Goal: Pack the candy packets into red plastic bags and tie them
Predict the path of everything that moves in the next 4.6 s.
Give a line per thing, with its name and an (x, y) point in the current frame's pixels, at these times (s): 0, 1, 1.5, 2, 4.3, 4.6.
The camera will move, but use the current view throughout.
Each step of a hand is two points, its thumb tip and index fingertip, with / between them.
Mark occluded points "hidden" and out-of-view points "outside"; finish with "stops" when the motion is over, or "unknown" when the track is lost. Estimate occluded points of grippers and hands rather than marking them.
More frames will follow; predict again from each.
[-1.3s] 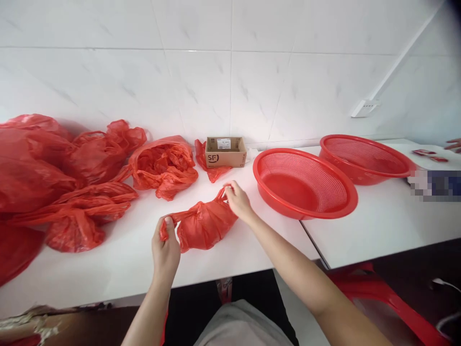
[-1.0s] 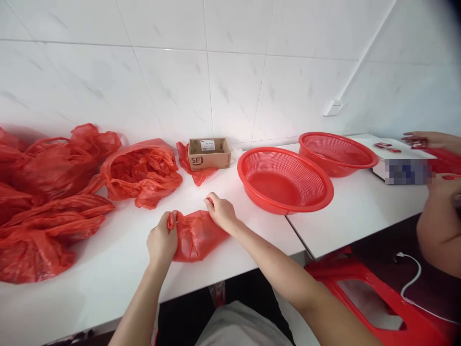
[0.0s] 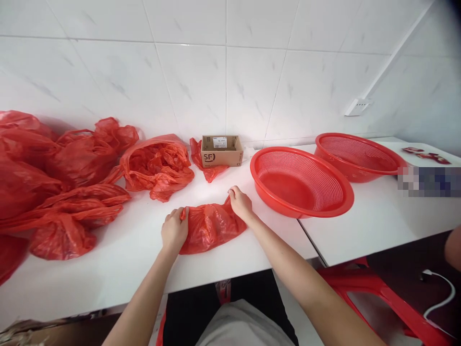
red plastic bag of candy: (210, 227) (207, 224) (211, 222) (180, 224) (51, 261) (51, 261)
red plastic colander basket: (359, 157) (359, 157) (359, 157) (359, 157) (365, 153) (366, 148)
left hand: (186, 211)/(188, 214) (175, 236)/(179, 242) (188, 209)/(189, 199) (185, 213)/(184, 208) unknown
right hand: (228, 192)/(228, 192) (230, 191)/(226, 186) (229, 186)/(226, 185) (232, 183)/(229, 183) (354, 157)/(361, 168) (351, 159)/(353, 161)

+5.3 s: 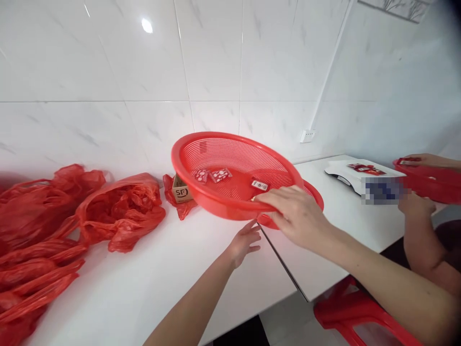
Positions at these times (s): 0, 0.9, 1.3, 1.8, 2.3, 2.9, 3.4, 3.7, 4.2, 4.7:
red plastic bag: hidden (136, 227) (151, 235) (145, 265) (177, 272) (167, 284) (166, 284) (178, 280) (183, 280) (178, 299)
red plastic colander basket: (236, 176) (204, 219) (232, 210) stops
crumpled red plastic bag: hidden hidden hidden hidden (125, 257) (132, 227) (121, 213) hidden hidden hidden
left hand: (264, 236)/(260, 219) (131, 239)/(129, 224) (130, 261)/(139, 256) (130, 301)/(135, 292) (114, 293)/(126, 274) (123, 234)/(131, 224) (132, 218)/(126, 206) (159, 279)/(159, 269) (111, 334)/(124, 312) (114, 332)/(120, 343)
right hand: (275, 207)/(255, 202) (230, 247)/(206, 247) (231, 238)/(221, 232) (166, 254)/(162, 252) (196, 264)/(190, 259) (221, 308)/(208, 312) (218, 306)/(206, 300) (220, 300)/(211, 292) (231, 276)/(228, 268) unknown

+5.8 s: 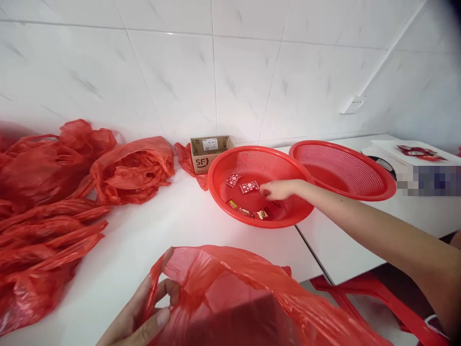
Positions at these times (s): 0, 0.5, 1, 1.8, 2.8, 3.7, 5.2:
red plastic bag: hidden (234, 275) (230, 281) (229, 278) (228, 281) stops
red candy packet with white label: (267, 192) (241, 202) (216, 258) stops
red and gold candy packet: (261, 214) (261, 214) (261, 214) (242, 228) (240, 262) stops
red and white patterned candy packet: (246, 211) (246, 211) (246, 211) (246, 211) (246, 211) (246, 193) (222, 258)
right hand: (269, 201)/(262, 198) (244, 190)/(234, 191) (259, 209)/(250, 203) (245, 224)/(238, 220) (256, 208)/(255, 207) (251, 196)/(250, 193) (243, 191)/(239, 195)

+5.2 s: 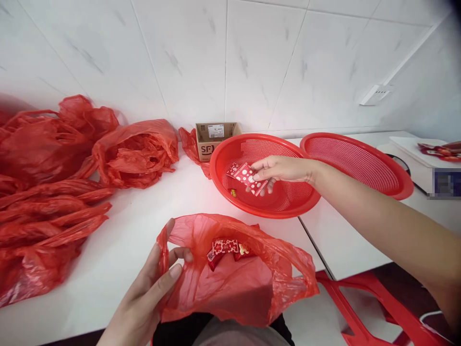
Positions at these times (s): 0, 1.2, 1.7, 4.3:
red plastic bag: (230, 271) (230, 276) (229, 279) outside
red polka-dot candy packet: (251, 179) (231, 270) (231, 270) hidden
red polka-dot candy packet: (234, 170) (244, 170) (220, 282) hidden
left hand: (181, 256)/(164, 228) (176, 258)/(159, 232) (178, 268)/(163, 232) (118, 297)/(139, 212)
right hand: (252, 181)/(247, 185) (248, 176)/(247, 180) (231, 221)/(222, 224) unknown

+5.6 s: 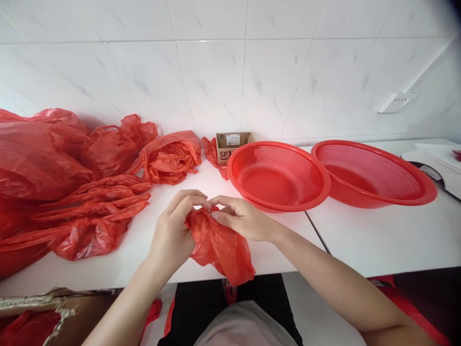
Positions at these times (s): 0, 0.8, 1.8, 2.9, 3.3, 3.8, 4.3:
red plastic bag: (220, 243) (215, 241) (215, 239) (216, 238) (208, 244) (215, 245) (192, 236)
left hand: (197, 216)/(210, 210) (159, 252)/(166, 256) (193, 222)/(192, 230) (204, 220)/(206, 214) (176, 220)/(176, 236) (191, 226)/(191, 213) (191, 217)/(188, 226)
right hand: (212, 216)/(206, 213) (248, 221)/(250, 224) (242, 227)/(228, 214) (224, 229)/(225, 213) (237, 223)/(234, 227) (243, 216)/(240, 207) (252, 225)/(250, 220)

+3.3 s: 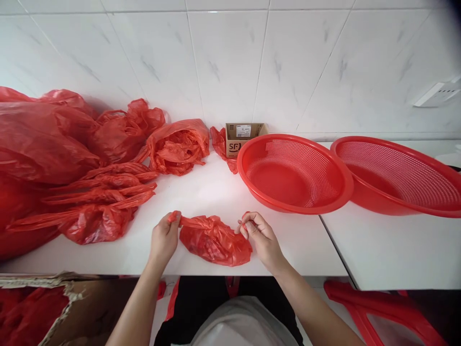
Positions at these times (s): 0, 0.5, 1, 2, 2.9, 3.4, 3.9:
red plastic bag of candy: (97, 223) (97, 223) (97, 223) (97, 223) outside outside outside
red plastic bag: (215, 241) (221, 243) (199, 235) (80, 250) outside outside outside
left hand: (182, 213)/(181, 229) (198, 222)/(198, 208) (198, 215)/(195, 223) (77, 235)/(96, 225) outside unknown
right hand: (246, 223)/(242, 226) (254, 215)/(250, 205) (262, 224)/(259, 219) (252, 229)/(250, 226) (243, 233)/(245, 231) (122, 275)/(118, 270) (119, 264)/(117, 262)

